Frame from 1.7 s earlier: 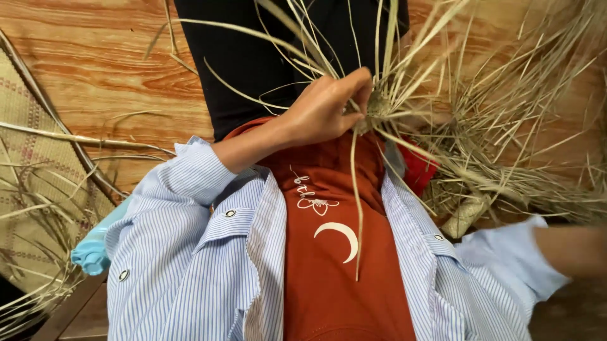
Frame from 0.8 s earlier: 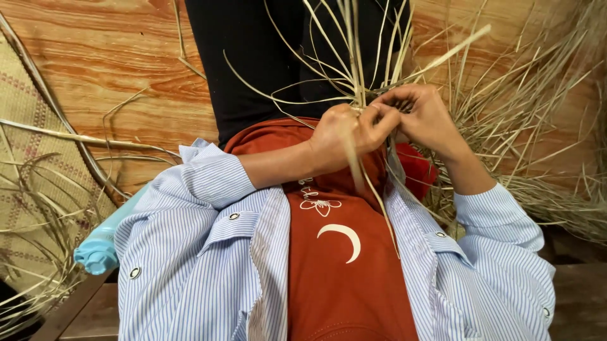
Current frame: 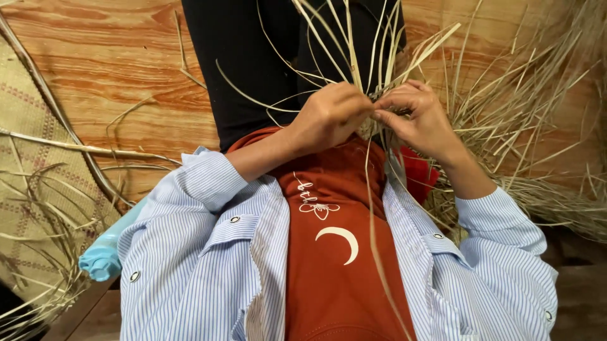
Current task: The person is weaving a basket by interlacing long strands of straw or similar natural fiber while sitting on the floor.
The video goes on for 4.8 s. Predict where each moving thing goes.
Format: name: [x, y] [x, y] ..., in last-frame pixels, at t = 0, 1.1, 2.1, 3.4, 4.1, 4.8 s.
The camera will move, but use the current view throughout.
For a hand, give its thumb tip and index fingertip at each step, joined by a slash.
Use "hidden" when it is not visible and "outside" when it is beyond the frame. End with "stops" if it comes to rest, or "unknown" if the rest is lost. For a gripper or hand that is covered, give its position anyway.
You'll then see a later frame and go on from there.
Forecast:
small partly woven straw basket with long loose strands: [379, 109] [379, 114] [378, 121] [370, 125] [369, 121] [382, 115]
left hand: [370, 108]/[372, 109] [369, 128]/[367, 127] [358, 122]/[356, 116] [391, 67]/[390, 65] [353, 114]/[357, 116] [374, 118]/[372, 129]
right hand: [374, 115]/[374, 112] [374, 116]/[374, 118] [374, 120]/[378, 121] [366, 126]/[367, 124] [372, 124]/[373, 121] [381, 120]/[378, 119]

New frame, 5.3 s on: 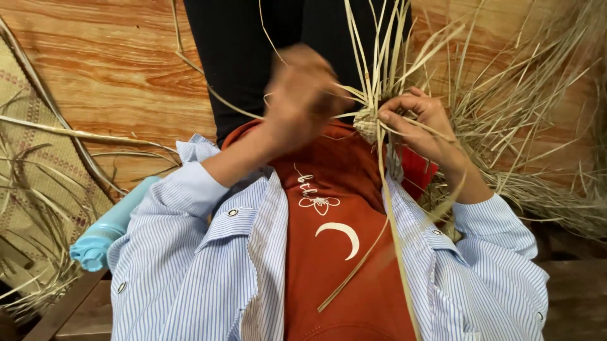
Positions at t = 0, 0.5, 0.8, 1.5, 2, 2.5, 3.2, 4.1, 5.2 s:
small partly woven straw basket with long loose strands: [377, 118] [377, 115] [375, 117] [379, 117] [378, 116] [378, 124] [372, 124] [391, 112] [400, 116]
left hand: [346, 91]/[344, 93] [376, 116]/[373, 119] [368, 116]/[370, 103] [354, 116]/[363, 109] [364, 128]/[358, 131] [351, 142]/[347, 140] [393, 108]/[401, 105] [369, 104]/[368, 104] [381, 126]/[372, 127]
right hand: [380, 116]/[380, 117] [375, 120]/[378, 118] [372, 120]/[373, 116] [380, 117]/[385, 120] [375, 121]/[383, 122] [372, 120]/[379, 122] [373, 121]/[372, 122] [596, 153]/[595, 154] [388, 145]/[397, 96]

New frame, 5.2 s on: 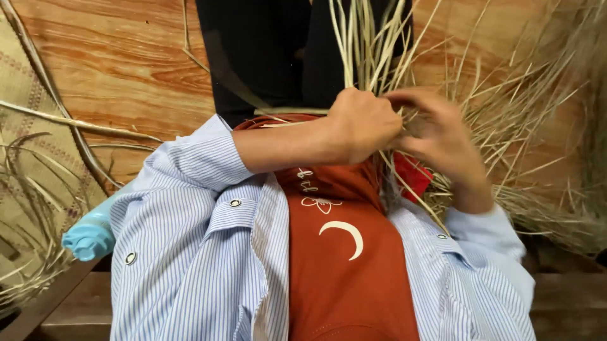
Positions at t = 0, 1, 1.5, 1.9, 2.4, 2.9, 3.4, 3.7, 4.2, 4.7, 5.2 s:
small partly woven straw basket with long loose strands: [396, 118] [372, 128] [376, 122] [379, 124] [374, 131] [374, 130] [368, 131] [377, 129] [363, 123] [362, 124] [368, 127]
left hand: [378, 129]/[370, 130] [367, 104]/[366, 107] [371, 122]/[369, 124] [376, 131]/[371, 132] [375, 106]/[377, 105] [361, 103]/[361, 100] [356, 106]/[357, 102] [366, 104]/[364, 109] [355, 143]/[353, 144] [345, 122]/[344, 114] [360, 117]/[352, 120]
right hand: [385, 146]/[393, 98] [366, 126]/[368, 125] [370, 116]/[370, 120] [374, 121]/[371, 129] [369, 130]/[365, 122] [370, 130]/[366, 122] [363, 134]/[364, 131] [367, 132]/[365, 125] [361, 124]/[365, 126] [359, 122]/[367, 128] [363, 122]/[368, 123]

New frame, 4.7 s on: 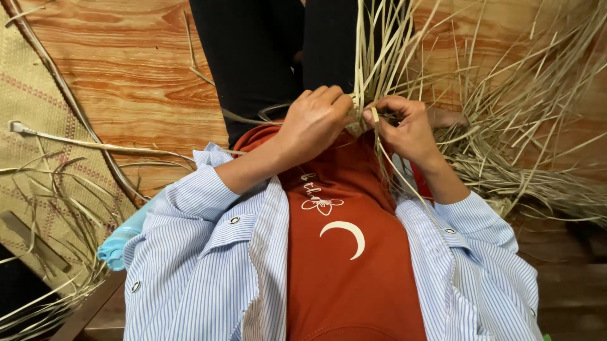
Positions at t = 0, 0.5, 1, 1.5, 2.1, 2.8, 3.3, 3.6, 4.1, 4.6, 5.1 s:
small partly woven straw basket with long loose strands: [366, 117] [372, 119] [370, 119] [368, 120] [377, 120] [366, 122] [382, 126] [370, 125] [368, 122] [371, 121] [373, 120]
left hand: [348, 116]/[345, 108] [359, 110]/[352, 114] [359, 104]/[364, 101] [358, 101]/[368, 100] [357, 116]/[373, 103] [355, 94]/[342, 75] [372, 129]/[359, 132] [373, 112]/[400, 85] [355, 112]/[363, 112] [356, 114]/[362, 115] [358, 100]/[358, 99]
right hand: [363, 115]/[372, 120] [368, 114]/[373, 114] [374, 115]/[374, 105] [363, 118]/[374, 111] [362, 119]/[365, 111] [358, 127]/[358, 114] [366, 121]/[371, 115] [370, 125]/[373, 121] [387, 112]/[386, 106] [546, 107]/[605, 91] [373, 118]/[371, 116]

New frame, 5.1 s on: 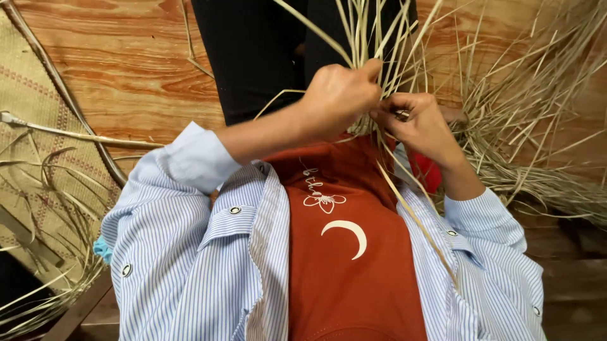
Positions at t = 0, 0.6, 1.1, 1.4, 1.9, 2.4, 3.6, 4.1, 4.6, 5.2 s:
left hand: [360, 99]/[361, 98] [374, 139]/[378, 132] [349, 118]/[357, 109] [366, 116]/[375, 114] [364, 95]/[368, 91] [359, 111]/[361, 100] [354, 117]/[346, 123] [354, 121]/[350, 123] [361, 116]/[359, 116] [362, 110]/[358, 109]
right hand: [375, 118]/[373, 115] [374, 117]/[373, 116] [373, 125]/[369, 117] [370, 128]/[364, 120] [365, 129]/[363, 127] [355, 121]/[367, 127] [361, 118]/[365, 120] [357, 117]/[365, 121] [385, 113]/[387, 114] [373, 124]/[371, 119]

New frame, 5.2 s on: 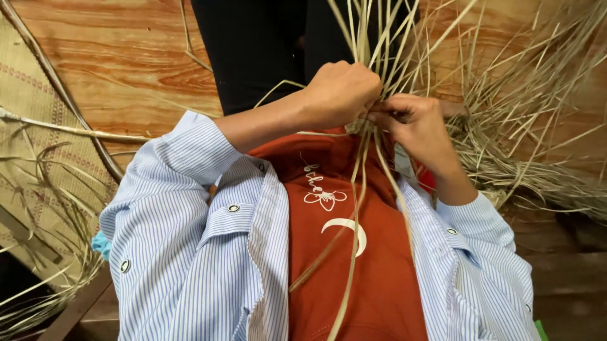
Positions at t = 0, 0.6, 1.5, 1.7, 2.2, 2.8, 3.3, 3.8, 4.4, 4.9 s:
small partly woven straw basket with long loose strands: [368, 119] [373, 114] [368, 116] [369, 121] [369, 119] [367, 124] [366, 126] [371, 129] [371, 122] [399, 111]
left hand: [361, 107]/[357, 106] [371, 110]/[359, 113] [366, 140]/[372, 140] [345, 179]/[362, 166] [363, 149]/[367, 143] [374, 103]/[378, 104] [355, 108]/[356, 101] [386, 81]/[380, 75] [360, 118]/[361, 110] [371, 107]/[379, 98]
right hand: [372, 121]/[370, 116] [371, 118]/[372, 117] [371, 121]/[370, 118] [370, 125]/[372, 124] [371, 122]/[372, 121] [367, 128]/[366, 123] [367, 128]/[367, 123] [364, 119]/[368, 121] [369, 119]/[369, 116] [400, 113]/[401, 102]

